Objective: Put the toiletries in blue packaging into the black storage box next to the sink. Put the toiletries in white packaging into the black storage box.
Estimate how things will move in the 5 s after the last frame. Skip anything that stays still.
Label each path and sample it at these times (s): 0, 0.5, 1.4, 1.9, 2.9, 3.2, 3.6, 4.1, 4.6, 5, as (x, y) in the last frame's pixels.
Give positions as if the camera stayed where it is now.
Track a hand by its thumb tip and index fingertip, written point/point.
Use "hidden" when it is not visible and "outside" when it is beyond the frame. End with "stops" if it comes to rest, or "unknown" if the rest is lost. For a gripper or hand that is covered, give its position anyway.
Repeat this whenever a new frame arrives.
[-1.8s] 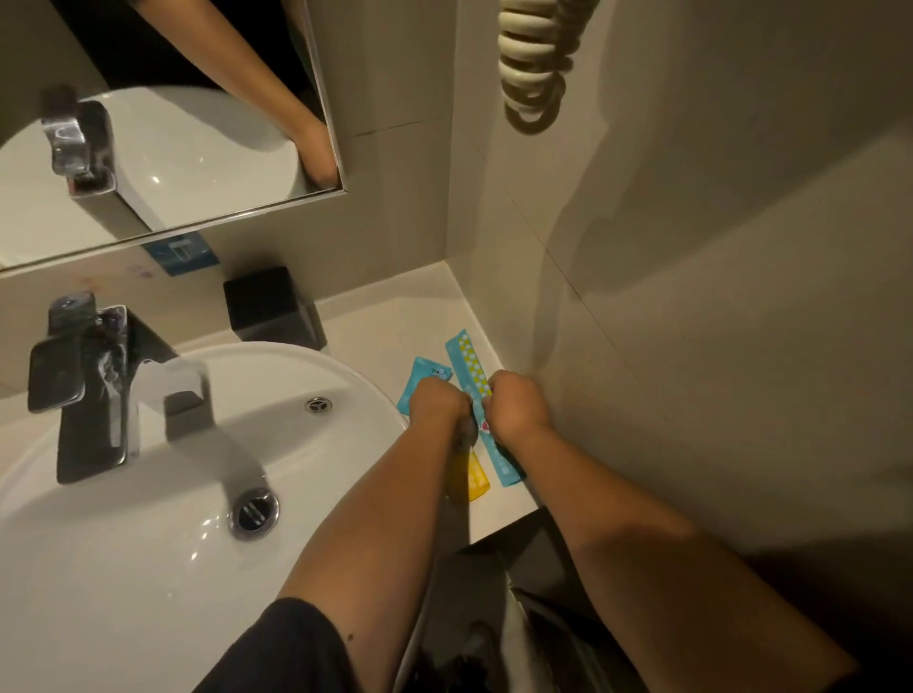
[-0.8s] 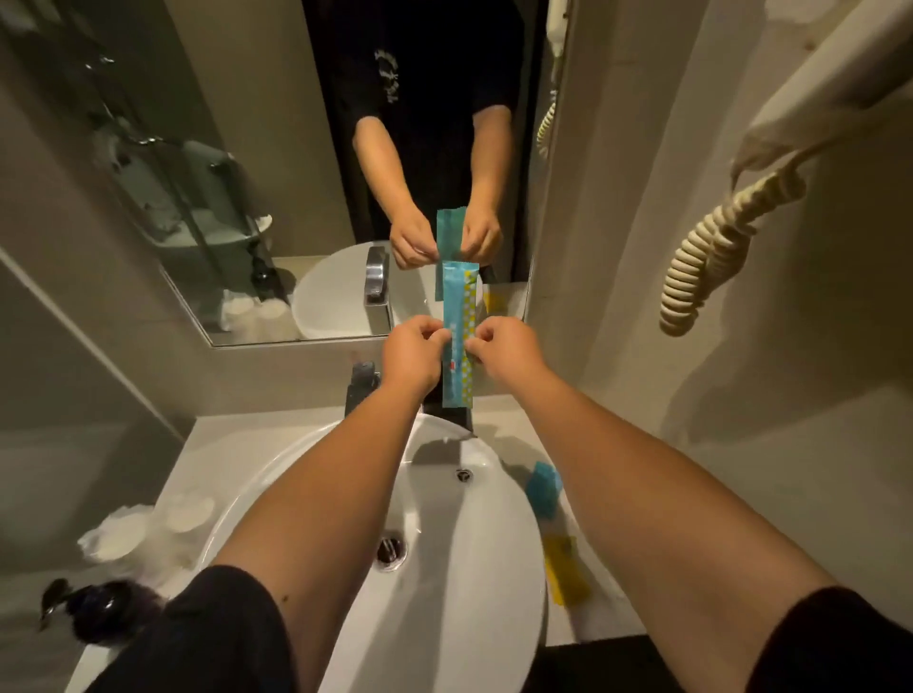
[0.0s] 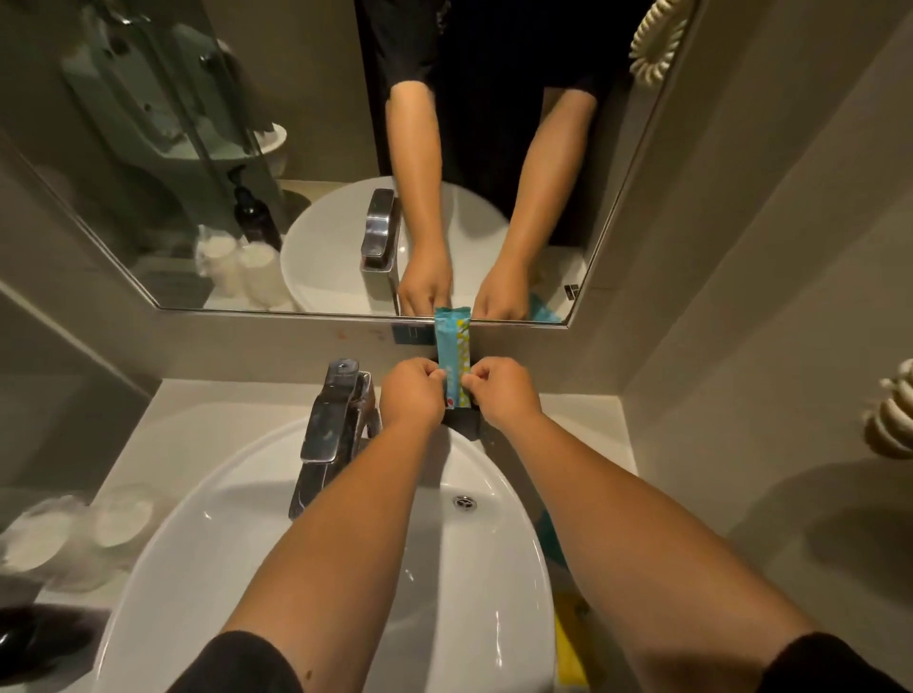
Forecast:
white toiletry packet with black label: outside outside outside outside (645, 603) (664, 596) (628, 504) (481, 316) (457, 354) (455, 366)
left hand: (437, 367)/(444, 377) (438, 365)/(443, 373) (496, 464)/(480, 439) (613, 561)/(597, 525) unknown
right hand: (465, 378)/(468, 390) (467, 375)/(467, 394) (553, 473)/(566, 442) (630, 608)/(644, 581) (642, 619)/(644, 609) (649, 593)/(646, 594) (624, 495)/(616, 510) (487, 322)/(491, 329) (460, 370)/(461, 381) (462, 386)/(467, 406)

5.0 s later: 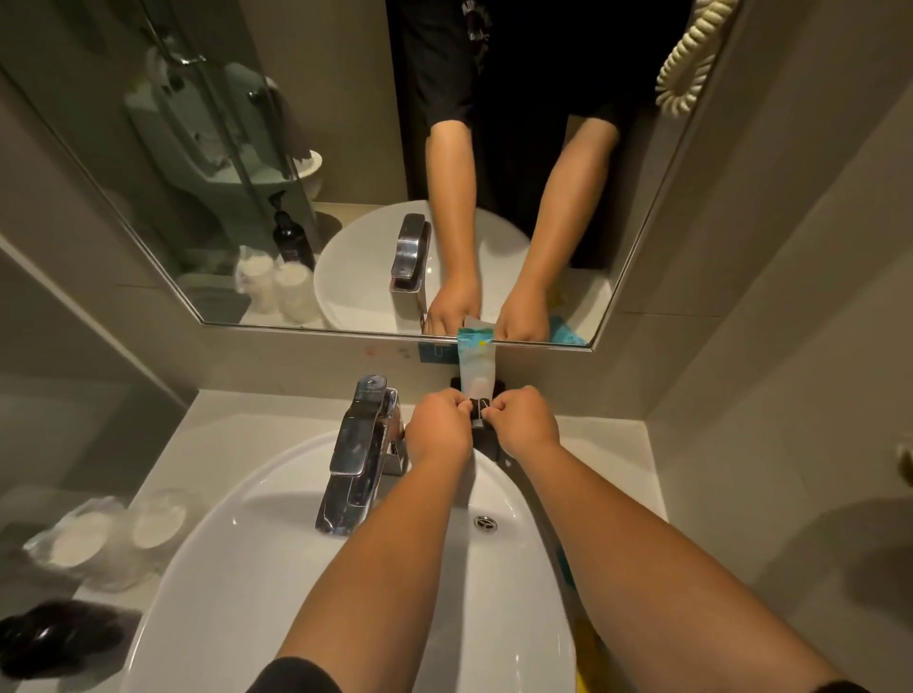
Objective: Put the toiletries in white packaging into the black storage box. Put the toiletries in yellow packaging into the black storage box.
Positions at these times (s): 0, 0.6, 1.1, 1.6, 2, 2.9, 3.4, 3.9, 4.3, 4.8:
small yellow toiletry packet: (588, 657) (588, 657) (588, 657) (588, 657) (590, 661) (580, 543) (576, 485) (486, 395) (476, 399) (481, 415)
small blue sachet: (586, 561) (586, 561) (586, 561) (586, 561) (586, 561) hidden hidden (459, 406) (456, 411) (464, 420)
left hand: (459, 398)/(466, 404) (457, 390)/(453, 389) (489, 500)/(487, 472) (481, 498)/(462, 491) (485, 494)/(461, 482) (484, 496)/(463, 461) stops
right hand: (485, 406)/(490, 425) (500, 402)/(511, 391) (586, 514)/(592, 498) (598, 650)/(619, 644) (585, 651)/(608, 643) (581, 536)/(598, 548) (572, 480)/(578, 477) (483, 392)/(484, 376) (477, 397)/(481, 378) (483, 421)/(497, 399)

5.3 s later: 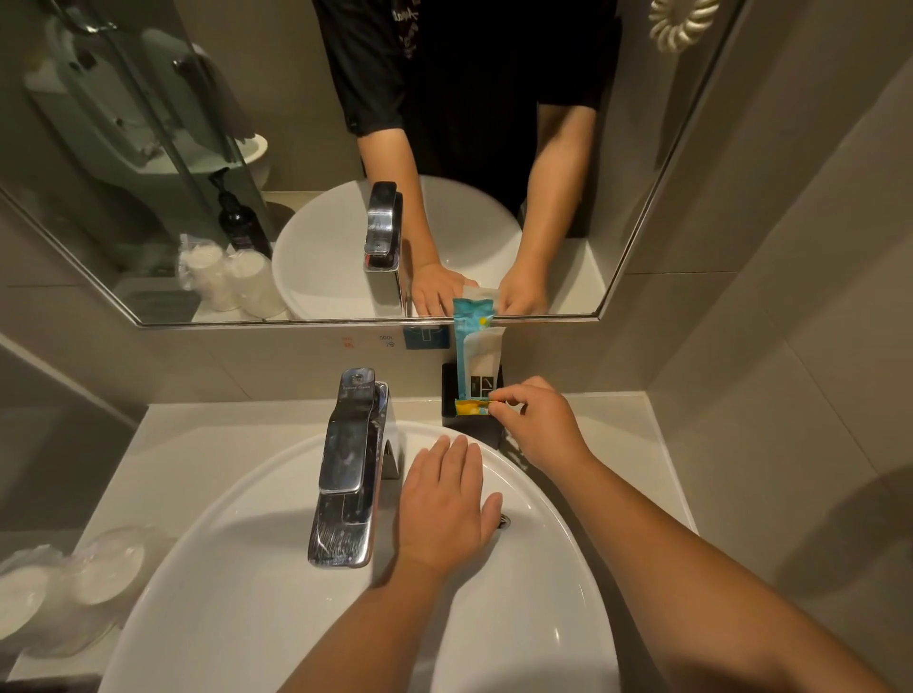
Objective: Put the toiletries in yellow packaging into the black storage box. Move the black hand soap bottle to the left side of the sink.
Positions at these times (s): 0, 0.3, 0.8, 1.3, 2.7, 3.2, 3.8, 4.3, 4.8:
black pump soap bottle: hidden hidden hidden outside outside outside outside outside (151, 416)
left hand: (494, 495)/(464, 460) (493, 492)/(465, 459) (496, 494)/(472, 442) (485, 648)/(461, 561) outside outside outside outside (138, 436)/(138, 400)
right hand: (490, 401)/(488, 393) (498, 402)/(494, 392) (562, 456)/(561, 431) (540, 634)/(556, 553) outside outside/(8, 684) outside outside (165, 436)/(170, 378)

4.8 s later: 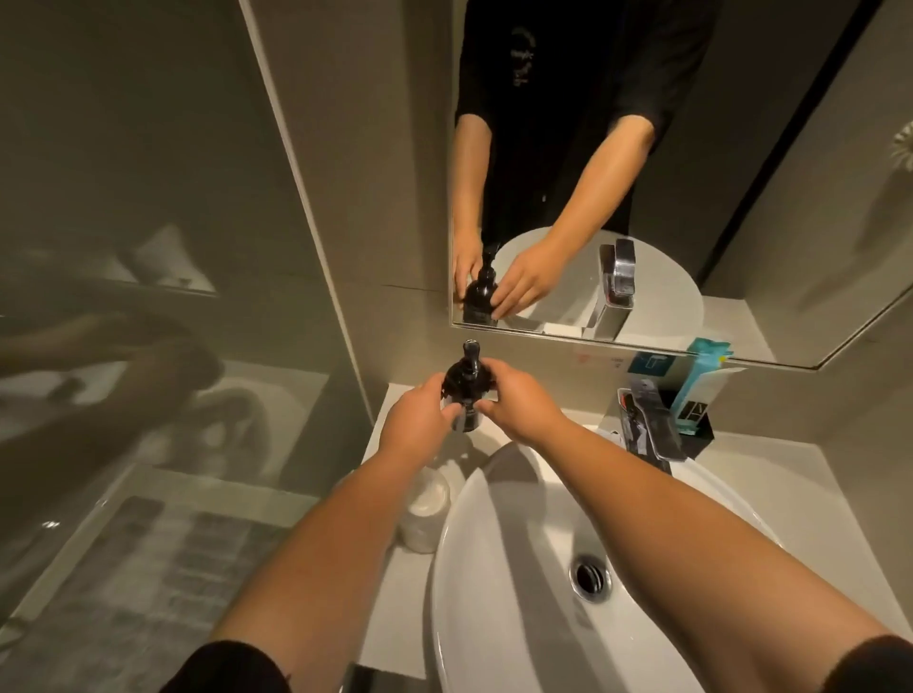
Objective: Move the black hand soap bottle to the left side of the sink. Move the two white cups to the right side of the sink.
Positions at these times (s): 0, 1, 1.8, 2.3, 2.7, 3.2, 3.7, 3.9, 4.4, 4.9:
white plastic-wrapped cup: (425, 507) (425, 507) (425, 507) (425, 507) (422, 495) (420, 471) (479, 509) (536, 576) (827, 622) (816, 463)
left hand: (458, 402)/(452, 376) (472, 391)/(471, 368) (436, 421)/(416, 388) (416, 539)/(391, 514) (430, 519)/(418, 511) (425, 497)/(410, 486) (464, 540)/(449, 507) (515, 599)/(499, 555) (811, 637)/(791, 580) (811, 474)/(790, 442)
right hand: (476, 405)/(476, 364) (485, 396)/(492, 369) (478, 425)/(484, 397) (457, 508)/(454, 476) (437, 511)/(432, 488) (430, 492)/(430, 449) (497, 537)/(494, 467) (550, 610)/(554, 535) (848, 658)/(862, 597) (836, 487)/(835, 450)

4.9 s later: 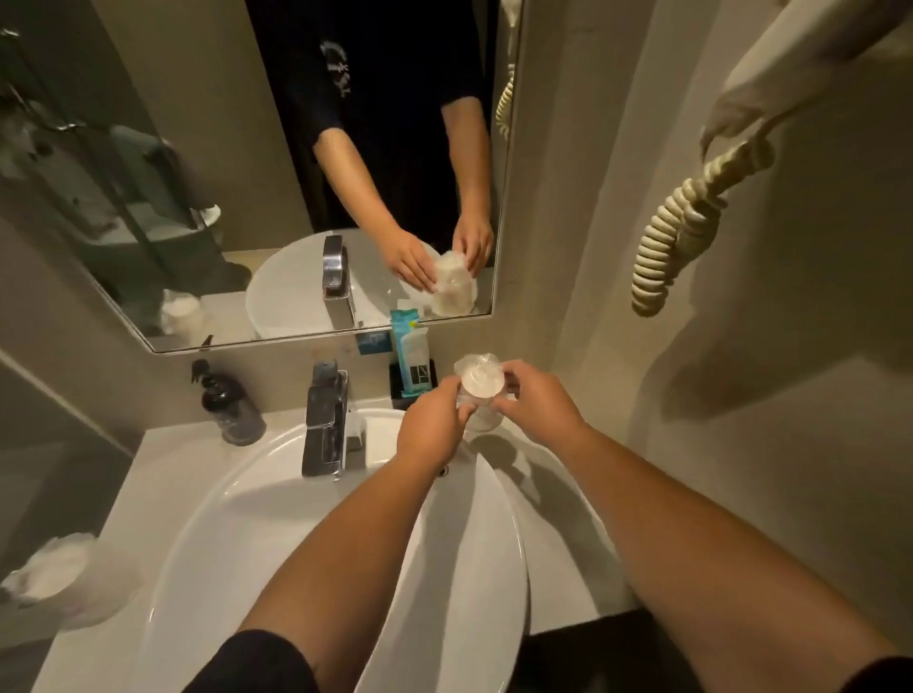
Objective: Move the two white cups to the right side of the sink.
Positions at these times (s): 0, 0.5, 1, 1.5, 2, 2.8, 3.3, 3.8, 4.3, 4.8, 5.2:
white plastic-wrapped cup: (71, 579) (71, 579) (71, 579) (71, 579) (71, 579) (71, 579) (92, 569) (112, 566) (132, 540) (476, 512) (550, 438)
left hand: (474, 400)/(464, 379) (476, 397)/(467, 388) (466, 407)/(461, 393) (467, 419)/(468, 396) (445, 526)/(427, 488) outside (6, 629)/outside (63, 606)/(53, 572) (80, 590)/(81, 546) (471, 545)/(465, 503) (542, 455)/(540, 425)
right hand: (493, 405)/(493, 375) (491, 403)/(492, 376) (485, 401)/(490, 376) (496, 407)/(508, 384) (481, 506)/(488, 471) outside/(77, 656) (42, 615)/(75, 548) (72, 608)/(102, 566) (83, 596)/(115, 544) (492, 556)/(488, 511) (570, 466)/(565, 439)

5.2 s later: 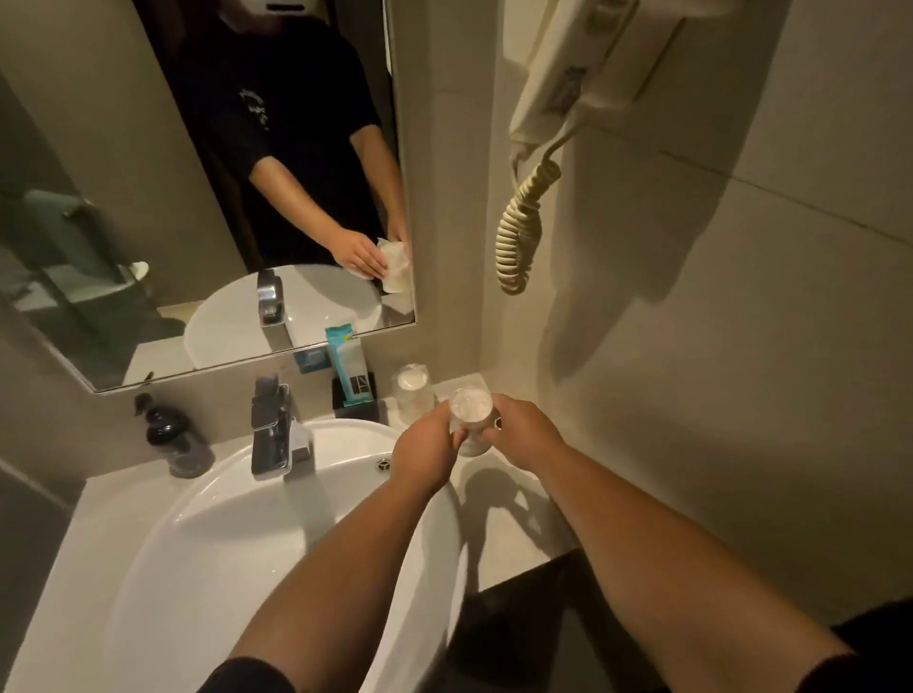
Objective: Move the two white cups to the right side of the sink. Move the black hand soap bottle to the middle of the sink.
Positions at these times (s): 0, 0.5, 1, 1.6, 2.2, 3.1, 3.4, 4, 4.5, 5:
black pump soap bottle: (175, 439) (175, 439) (175, 439) (175, 439) (175, 439) (175, 439) (175, 439) (178, 436) (196, 434) (222, 427)
white plastic-wrapped cup: (472, 416) (470, 391) stops
left hand: (463, 426)/(460, 403) (459, 389)/(469, 383) (467, 385)/(464, 395) (449, 419)/(442, 399) (352, 576)/(327, 566) (69, 539)/(49, 532) (107, 488)/(94, 480) (155, 451)/(147, 441) (176, 443)/(175, 433) (199, 437)/(197, 432)
right hand: (487, 432)/(483, 412) (468, 398)/(474, 383) (475, 398)/(481, 383) (482, 413)/(488, 392) (398, 562)/(400, 506) (136, 529)/(163, 492) (163, 482)/(188, 457) (171, 451)/(188, 428) (179, 444)/(195, 419) (212, 435)/(228, 408)

